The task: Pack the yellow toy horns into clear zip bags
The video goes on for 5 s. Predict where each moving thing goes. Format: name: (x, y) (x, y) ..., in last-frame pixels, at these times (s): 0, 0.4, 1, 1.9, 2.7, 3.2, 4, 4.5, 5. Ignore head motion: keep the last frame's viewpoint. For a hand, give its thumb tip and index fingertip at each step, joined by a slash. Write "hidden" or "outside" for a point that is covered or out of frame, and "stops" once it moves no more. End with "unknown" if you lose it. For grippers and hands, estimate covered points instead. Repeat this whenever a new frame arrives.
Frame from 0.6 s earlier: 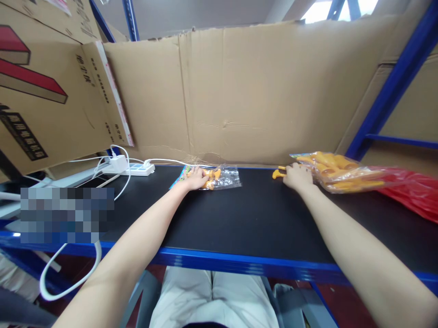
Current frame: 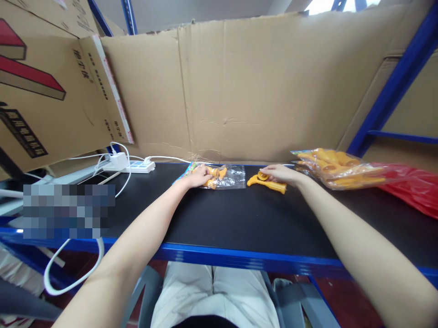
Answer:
clear zip bag with colorful header: (215, 177) (216, 177) (215, 176) (218, 178) (224, 180) (227, 180) (223, 177) stops
yellow toy horn: (266, 176) (263, 178) (263, 166) (247, 176) (226, 177) hidden hidden hidden hidden
yellow toy horn: (267, 184) (264, 184) (273, 171) (273, 171) (273, 171) (273, 171) (267, 171) (265, 173) (266, 183)
right hand: (260, 170)/(259, 174) (269, 181)/(261, 177) (264, 172)/(263, 169) (249, 181)/(247, 177) (239, 185)/(238, 185) (244, 179)/(245, 182) (270, 168)/(272, 161) (268, 176)/(264, 174) (267, 174)/(265, 178)

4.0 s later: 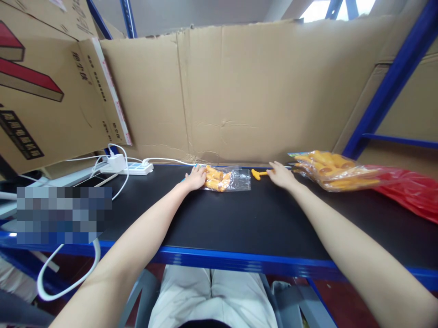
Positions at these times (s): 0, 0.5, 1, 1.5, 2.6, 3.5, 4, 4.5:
clear zip bag with colorful header: (222, 179) (222, 179) (222, 179) (222, 179) (221, 179) (227, 182) stops
yellow toy horn: (265, 173) (263, 175) (264, 185) (262, 179) (249, 183) (238, 181) (234, 184) hidden
right hand: (268, 170)/(269, 163) (266, 178)/(262, 176) (264, 177)/(263, 180) (261, 174)/(263, 177) (257, 183)/(255, 181) (240, 185)/(240, 184) (238, 188)/(239, 190) (238, 189)/(236, 188)

